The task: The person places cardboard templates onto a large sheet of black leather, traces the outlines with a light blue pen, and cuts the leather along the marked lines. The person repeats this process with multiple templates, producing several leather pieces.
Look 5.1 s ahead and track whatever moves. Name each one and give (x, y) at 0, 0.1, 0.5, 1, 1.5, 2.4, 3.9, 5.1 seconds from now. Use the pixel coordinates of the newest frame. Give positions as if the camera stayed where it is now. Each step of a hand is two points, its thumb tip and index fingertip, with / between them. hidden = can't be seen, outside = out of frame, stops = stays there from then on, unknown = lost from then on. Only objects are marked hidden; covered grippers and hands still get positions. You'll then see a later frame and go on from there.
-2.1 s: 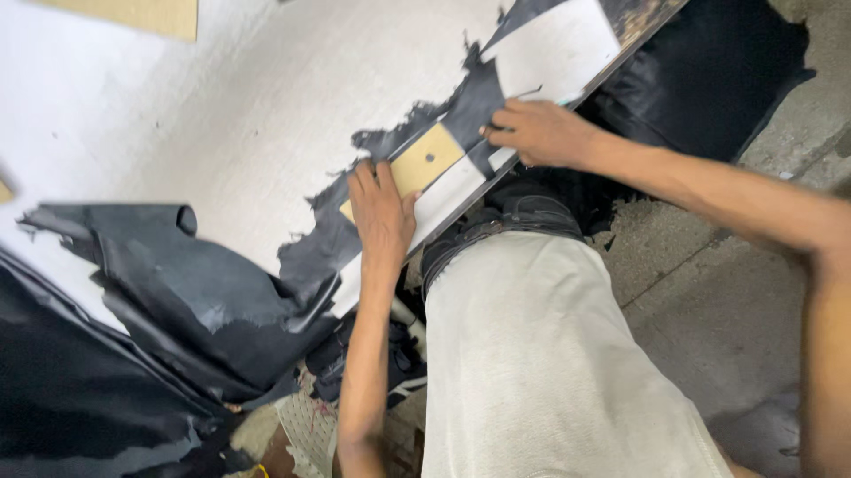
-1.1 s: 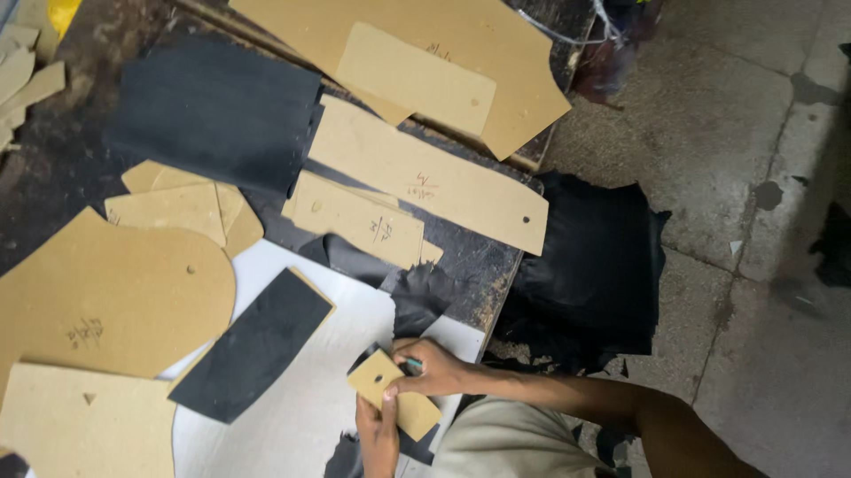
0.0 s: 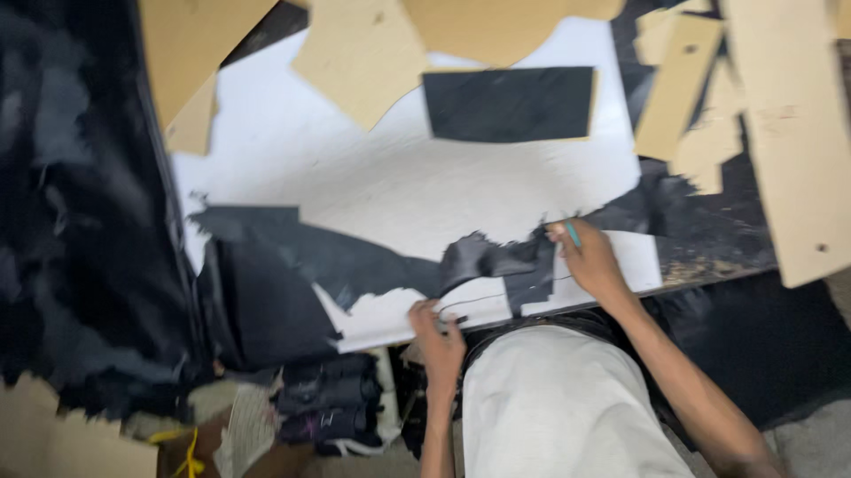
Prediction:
light blue pen-like cutter: (573, 235) (546, 242) (456, 264) (532, 265) (541, 241) (625, 306) (651, 142) (572, 222)
ragged black leather sheet: (326, 272) (305, 297) (275, 309) (288, 299) (321, 262) (350, 257) (335, 240) (281, 256)
narrow cardboard template with hole: (678, 86) (678, 86) (678, 86) (678, 86) (678, 86) (678, 86) (678, 86) (500, 208)
left hand: (452, 316)/(441, 303) (457, 343)/(462, 333) (346, 343)/(345, 327) (297, 307)/(296, 302) (312, 213)/(304, 227) (472, 253)/(473, 226) (440, 243)/(432, 216) (400, 257)/(386, 227)
right hand: (558, 228)/(553, 227) (528, 235)/(525, 240) (445, 275)/(459, 264) (504, 256)/(514, 260) (525, 237)/(533, 235) (608, 320)/(627, 321) (622, 160)/(658, 139) (550, 219)/(551, 214)

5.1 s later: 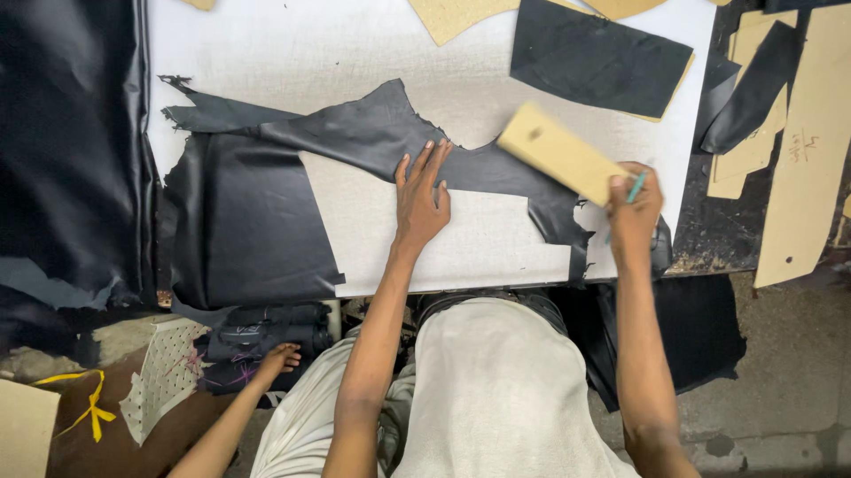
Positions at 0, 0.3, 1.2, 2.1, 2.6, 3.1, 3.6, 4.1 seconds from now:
light blue pen-like cutter: (637, 186) (581, 179) (570, 196) (525, 147) (574, 169) (572, 164) (542, 233) hidden
narrow cardboard template with hole: (565, 155) (511, 175) (505, 163) (505, 162) (498, 166) (511, 165) (540, 174) (535, 171)
left hand: (444, 184)/(441, 145) (457, 189)/(460, 164) (452, 181)/(454, 162) (516, 223)/(507, 185) (518, 218)/(518, 169) (526, 219)/(541, 164) (496, 159)/(556, 164) (492, 158)/(549, 153)
right hand: (613, 179)/(614, 174) (560, 173)/(564, 162) (556, 189)/(561, 177) (468, 156)/(452, 133) (581, 177)/(579, 170) (569, 175)/(572, 166) (538, 233)/(545, 215) (464, 175)/(467, 157)

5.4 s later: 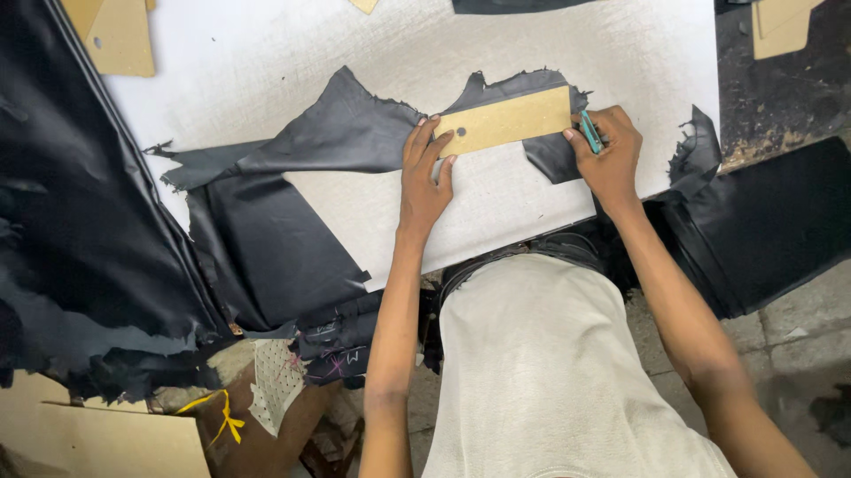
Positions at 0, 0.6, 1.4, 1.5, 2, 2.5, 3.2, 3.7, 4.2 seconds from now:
light blue pen-like cutter: (590, 131) (556, 150) (716, 143) (759, 145) (787, 112) (736, 53) (432, 133) (524, 66) (591, 147)
ragged black leather sheet: (279, 179) (279, 179) (279, 179) (279, 179) (279, 179) (279, 179) (282, 222) (313, 198) (378, 218)
narrow cardboard template with hole: (504, 121) (528, 119) (525, 128) (554, 130) outside stops
cut black leather strip: hidden hidden (531, 111) (550, 118) outside stops
jagged black leather scraps: hidden hidden (561, 171) (561, 171) (561, 171) (581, 173) hidden hidden hidden
left hand: (451, 158)/(452, 134) (460, 148)/(493, 111) (543, 138)/(543, 100) (578, 131)/(574, 107) outside (596, 179)/(600, 161) (353, 345)/(331, 340) (221, 340)/(215, 345) (260, 354)/(254, 354)
right hand: (569, 132)/(575, 119) (504, 167)/(477, 154) (711, 143)/(709, 126) (754, 139)/(754, 125) (783, 110)/(781, 106) (729, 51)/(731, 51) (420, 169)/(443, 148) (487, 70)/(502, 67) (566, 148)/(580, 142)

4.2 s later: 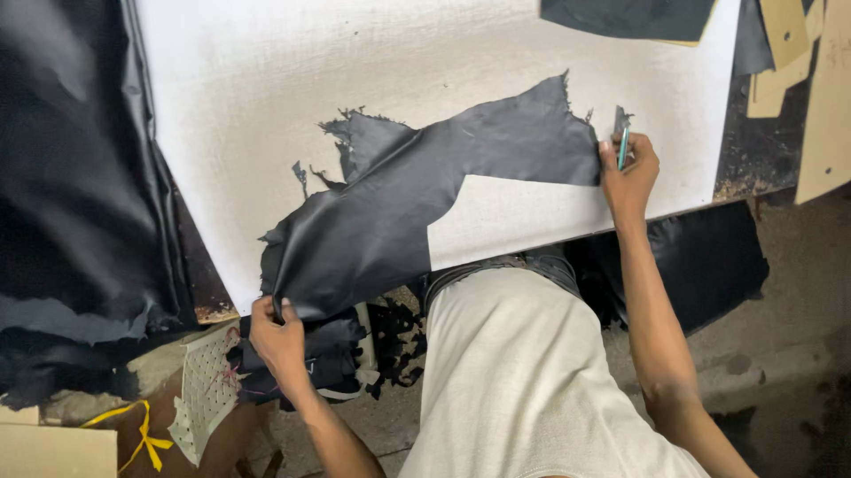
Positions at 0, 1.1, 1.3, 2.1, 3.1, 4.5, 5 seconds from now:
light blue pen-like cutter: (622, 147) (764, 181) (822, 154) outside (634, 146) (630, 167) (540, 116)
ragged black leather sheet: (419, 186) (399, 190) stops
cardboard template marked F/2 M: (785, 73) (785, 73) (785, 73) (811, 42) (537, 144) (533, 138) (524, 135)
cut black leather strip: hidden hidden hidden outside hidden hidden (814, 15)
left hand: (283, 301)/(274, 303) (619, 194)/(621, 150) (565, 172)/(547, 129) unknown
right hand: (602, 145)/(613, 142) (746, 175)/(735, 179) (805, 138)/(809, 136) (831, 100)/outside (604, 150)/(621, 138) (606, 164)/(613, 155) (552, 125)/(543, 99)

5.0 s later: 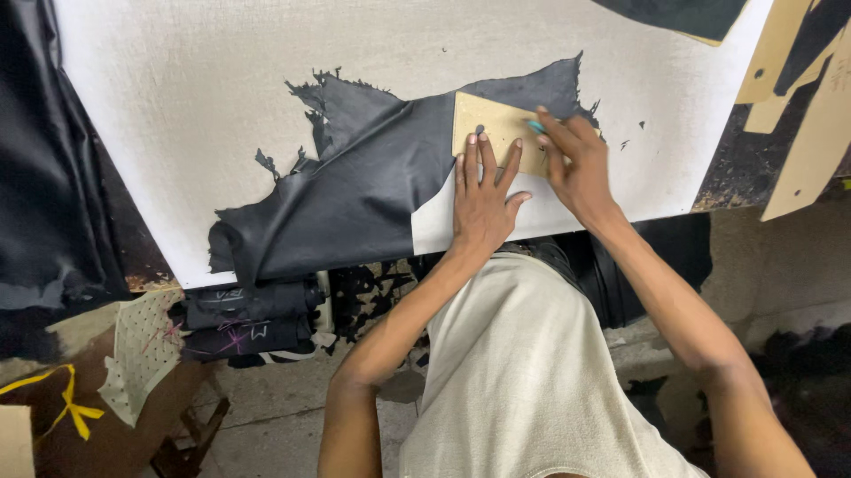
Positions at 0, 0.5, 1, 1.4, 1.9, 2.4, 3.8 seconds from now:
light blue pen-like cutter: (536, 127) (575, 145) (609, 159) (586, 163) (560, 240) (471, 117) (665, 233)
cardboard template marked F/2 M: (512, 135) (526, 131) (501, 146) (493, 152) (521, 148) (531, 148) (512, 156)
left hand: (531, 194)/(515, 144) (530, 204)/(522, 147) (527, 185)/(536, 137) (529, 184)/(541, 134) (536, 147)/(548, 115) (541, 145)/(542, 118) (527, 183)/(549, 130)
right hand: (547, 139)/(543, 110) (509, 116)/(489, 88) (608, 172)/(610, 153) (586, 165)/(591, 150) (545, 224)/(547, 207) (472, 122)/(476, 100) (660, 232)/(660, 219)

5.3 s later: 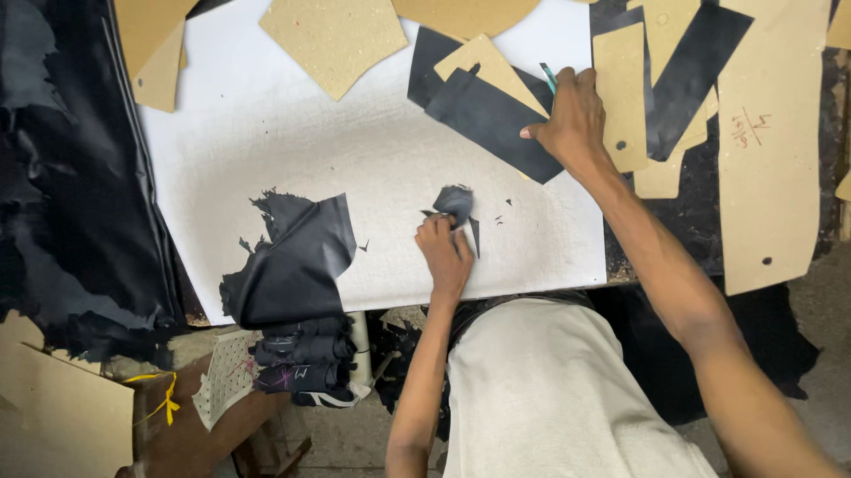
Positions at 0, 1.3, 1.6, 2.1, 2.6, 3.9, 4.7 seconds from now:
light blue pen-like cutter: (549, 78) (261, 231) (324, 245) (569, 271) (552, 221) (589, 212) (595, 205)
ragged black leather sheet: (293, 262) (273, 280) (246, 310) (399, 146) (372, 153) (383, 188) (385, 192)
cut black leather panel: (495, 123) (589, 115) stops
left hand: (462, 227)/(457, 219) (211, 364)/(207, 360) (87, 349)/(93, 341) (263, 192)/(240, 162) (224, 226)/(216, 234) (228, 290)/(225, 290) (440, 185)/(419, 150)
right hand: (525, 136)/(562, 89) (262, 255)/(267, 229) (318, 251)/(334, 250) (552, 242)/(564, 238) (528, 219)/(535, 226) (570, 201)/(576, 214) (577, 192)/(582, 219)

